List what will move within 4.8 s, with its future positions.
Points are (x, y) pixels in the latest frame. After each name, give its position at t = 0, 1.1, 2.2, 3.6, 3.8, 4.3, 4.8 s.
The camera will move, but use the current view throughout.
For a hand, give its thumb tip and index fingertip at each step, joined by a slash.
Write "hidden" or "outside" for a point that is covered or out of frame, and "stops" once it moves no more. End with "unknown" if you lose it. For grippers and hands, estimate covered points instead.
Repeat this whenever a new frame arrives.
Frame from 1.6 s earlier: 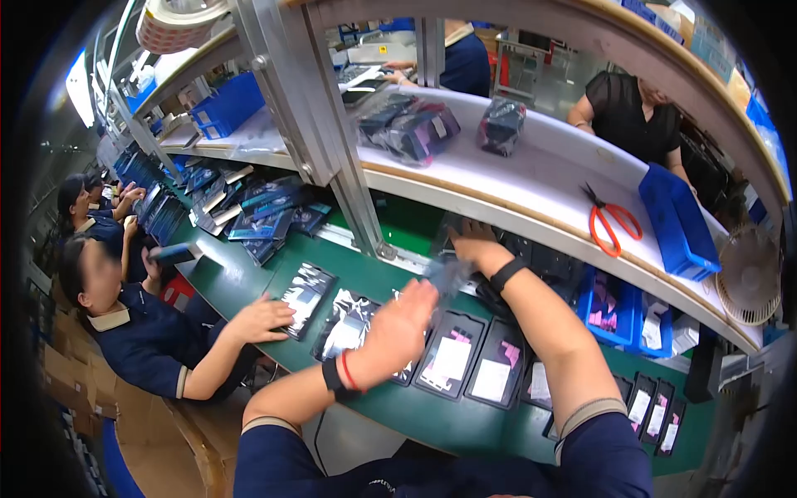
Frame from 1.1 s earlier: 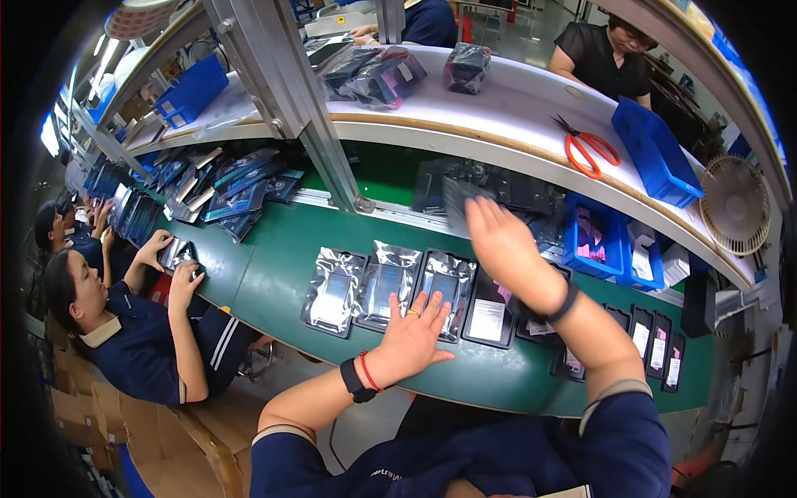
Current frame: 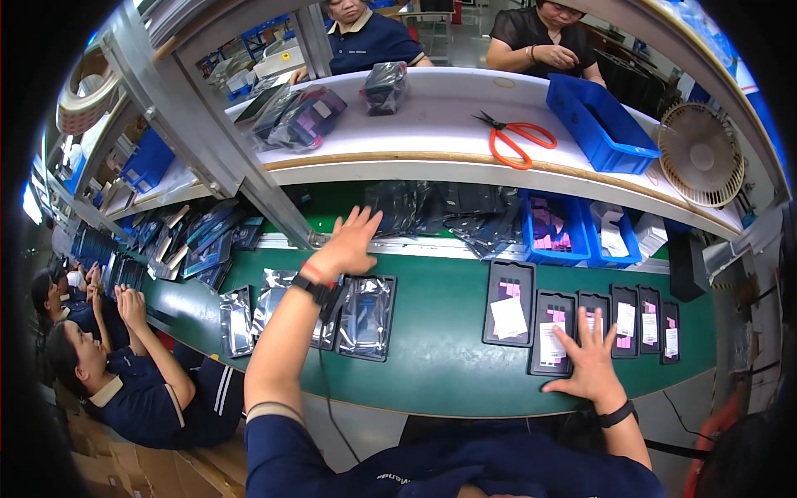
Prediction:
filled black tray: (509, 303) (435, 304) (409, 322) stops
filled black tray: (553, 332) (497, 339) (498, 333) (463, 337) stops
filled black tray: (593, 317) (510, 316) stops
filled black tray: (624, 321) (624, 321) (624, 321) (624, 321) (624, 321) (624, 321) (549, 320)
filled black tray: (649, 319) (649, 319) (649, 319) (649, 319) (649, 319) (649, 319) (625, 321)
left hand: (371, 264)/(379, 214) (454, 356)/(452, 313) (379, 235)/(392, 196) (399, 242)/(415, 198) (393, 232)/(408, 202) (526, 332)/(540, 307) (536, 364)/(538, 334)
right hand: (544, 393)/(557, 332) (483, 311)/(475, 254) (509, 376)/(501, 351) (484, 223)/(476, 207) (471, 213)/(459, 190) (622, 311)/(620, 293) (605, 361)/(624, 322)

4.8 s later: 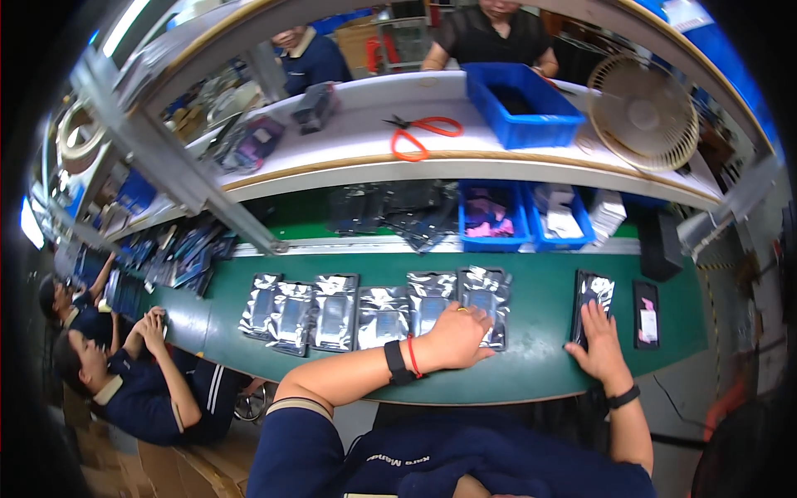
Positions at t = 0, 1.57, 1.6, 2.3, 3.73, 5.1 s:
filled black tray: (381, 317) (381, 317) (381, 317) (309, 328) (236, 335) (236, 335)
filled black tray: (431, 303) (422, 317) (414, 314) (290, 331) stops
filled black tray: (484, 308) (483, 305) (478, 308) (332, 325) stops
filled black tray: (592, 308) (329, 307) stops
filled black tray: (645, 314) (633, 308) (631, 308) (506, 316) (369, 309) (369, 309)
stack of black trays: (659, 244) (659, 244) (659, 244) (659, 244) (616, 289) (648, 274)
left hand: (484, 354)/(486, 324) (459, 338)/(453, 307) (450, 335)/(441, 304) (352, 344)/(315, 318) (621, 303)/(606, 307) (453, 311)/(432, 324)
right hand: (569, 350)/(588, 308) (642, 311)/(651, 305) (638, 311)/(649, 301) (516, 312)/(535, 295) (627, 304)/(634, 322) (533, 309)/(541, 322)

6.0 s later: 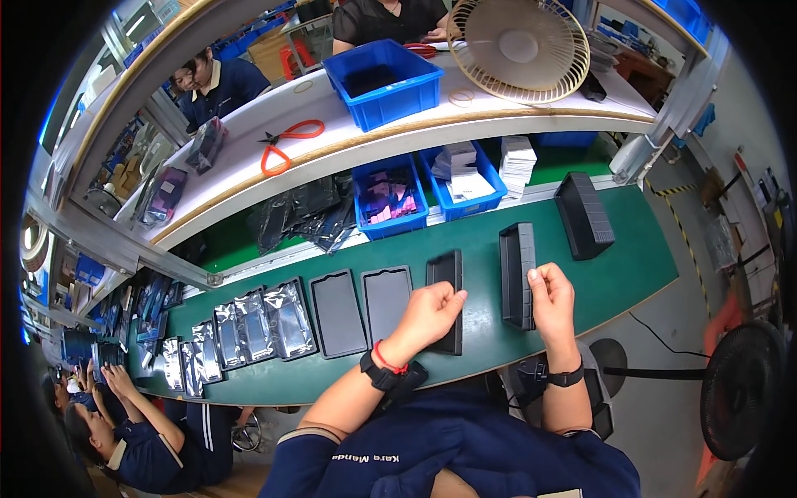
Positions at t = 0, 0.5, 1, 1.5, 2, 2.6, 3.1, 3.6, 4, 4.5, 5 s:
black plastic tray: (337, 314) (337, 314) (337, 314) (337, 314) (337, 314) (272, 327) (310, 319) (275, 338) (264, 337) (269, 343) (269, 343)
black plastic tray: (389, 305) (389, 305) (389, 305) (389, 305) (389, 305) (294, 324) (343, 320) (342, 314) (306, 331) stops
black plastic tray: (445, 299) (438, 302) (438, 302) (438, 302) (438, 302) (370, 303) (363, 307) stops
black plastic tray: hidden (482, 291) (401, 298) stops
black plastic tray: hidden hidden (527, 284) (506, 287) (479, 287) (479, 285) (479, 284) (457, 282) stops
black plastic tray: (518, 275) (551, 275) (568, 277) (551, 271) (533, 257) (524, 273) stops
stack of black trays: (584, 215) (584, 215) (584, 215) (584, 215) (584, 215) (584, 215) (584, 215) (584, 215) (584, 215) (584, 215) (558, 210)
left hand: (463, 291)/(447, 308) (500, 280)/(488, 297) (546, 284)/(533, 302) (509, 331)/(503, 324) (471, 322)/(471, 311) (290, 342)/(272, 315) (338, 339)/(325, 301) (303, 355)/(277, 317) (300, 354)/(282, 324) (553, 264)/(546, 257) (573, 217)/(569, 226)
right hand: (527, 272)/(528, 285) (563, 271)/(560, 285) (583, 275)/(576, 286) (561, 285)/(575, 266) (518, 286)/(533, 258) (372, 377)/(356, 341) (480, 293)/(489, 261) (358, 371)/(334, 351) (450, 301)/(456, 271) (599, 237)/(612, 233) (589, 219)/(593, 228)

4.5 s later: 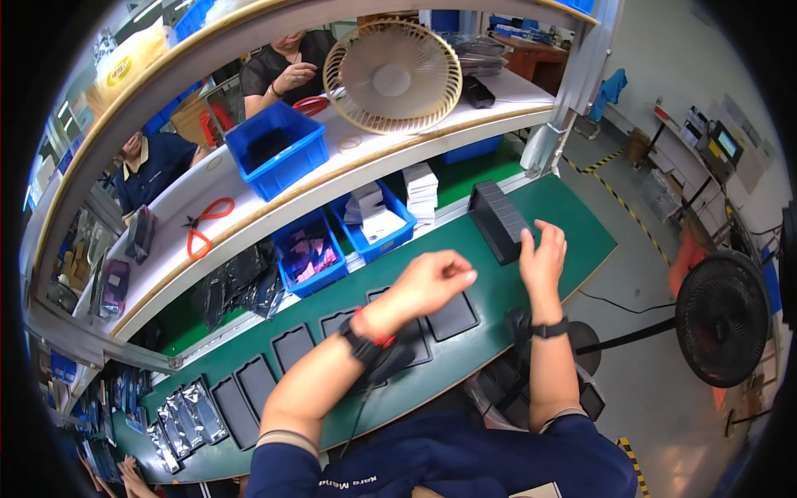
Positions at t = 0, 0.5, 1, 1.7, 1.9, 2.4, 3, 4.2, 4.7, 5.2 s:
black plastic tray: hidden hidden hidden (526, 278) (528, 273) (516, 266) hidden (508, 273) stops
black plastic tray: hidden (490, 217) (473, 243) (538, 275) (557, 270) (561, 261) (540, 261) stops
stack of black trays: (498, 222) (475, 223) (476, 210) stops
bunch of pink adhesive films: hidden hidden hidden hidden hidden hidden hidden (318, 249) (291, 361) (231, 451)
left hand: (473, 279)/(467, 274) (491, 226)/(489, 236) (484, 259)/(476, 261) (537, 277)/(526, 287) (544, 271)/(537, 283) (537, 313)/(543, 285) (426, 365)/(422, 345) (327, 409)/(325, 400) (279, 367)/(302, 351) (239, 453)/(243, 442)
right hand: (520, 238)/(532, 230) (509, 223)/(515, 230) (483, 244)/(489, 249) (548, 273)/(546, 282) (568, 266)/(563, 273) (569, 269)/(582, 253) (428, 258)/(429, 238) (316, 250)/(310, 233) (279, 343)/(271, 333) (227, 388)/(224, 384)

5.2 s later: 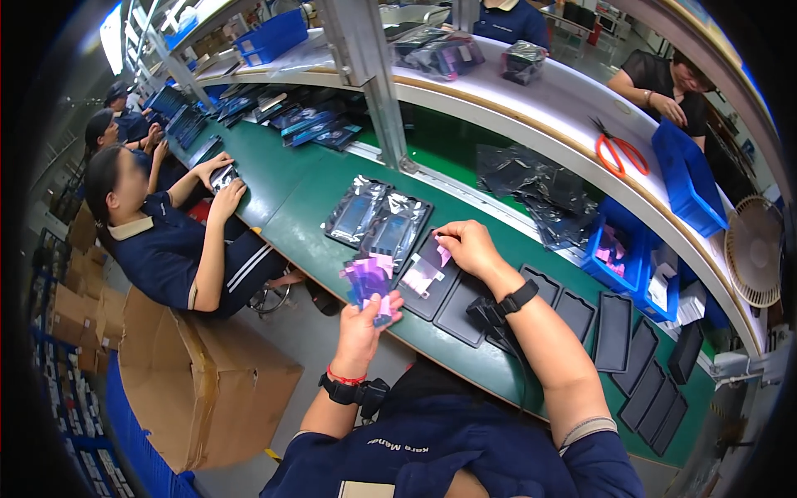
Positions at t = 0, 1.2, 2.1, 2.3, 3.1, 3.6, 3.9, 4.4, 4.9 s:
black plastic tray: (642, 393) (642, 393) (642, 393) (642, 393) (642, 393) (642, 393) (642, 393) (623, 391) (623, 389)
black plastic tray: (669, 425) (669, 425) (669, 425) (669, 425) (669, 425) (670, 418) (665, 418) (649, 405) (653, 407)
bunch of pink adhesive films: (371, 284) (518, 301) (577, 323) (595, 332) (628, 349) hidden hidden hidden hidden
pink adhesive film: (428, 266) (481, 282) stops
pink adhesive film: hidden hidden hidden hidden (632, 385) (626, 394) (626, 394) (617, 392) (619, 390)
left hand: (381, 295)/(390, 289) (524, 319)/(526, 309) (575, 336)/(581, 326) (594, 349)/(598, 338) (622, 366)/(625, 363) (585, 244)/(600, 222) (577, 249)/(596, 220) (581, 253)/(593, 224) (581, 252)/(590, 225)
right hand: (439, 241)/(437, 234) (531, 315)/(539, 313) (589, 345)/(602, 344) (611, 343)/(614, 347) (645, 383)/(655, 386) (645, 415)/(667, 413) (637, 413)/(663, 416) (618, 397)/(646, 403) (624, 389)/(649, 388)

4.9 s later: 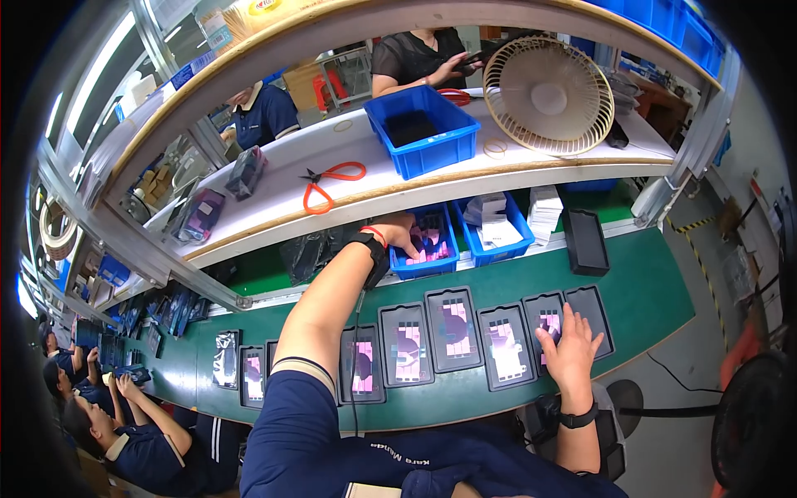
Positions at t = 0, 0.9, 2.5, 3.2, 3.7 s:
bunch of white paper cards: hidden hidden (465, 238) (321, 372) (262, 403)
left hand: (412, 260)/(409, 230) (496, 218)/(485, 205) (467, 241)/(466, 231) (316, 380)/(311, 366) (262, 406)/(253, 395)
right hand: (540, 334)/(571, 308) (583, 299)/(590, 289) (541, 307)/(545, 285) (339, 361)/(341, 359) (269, 374)/(269, 362)

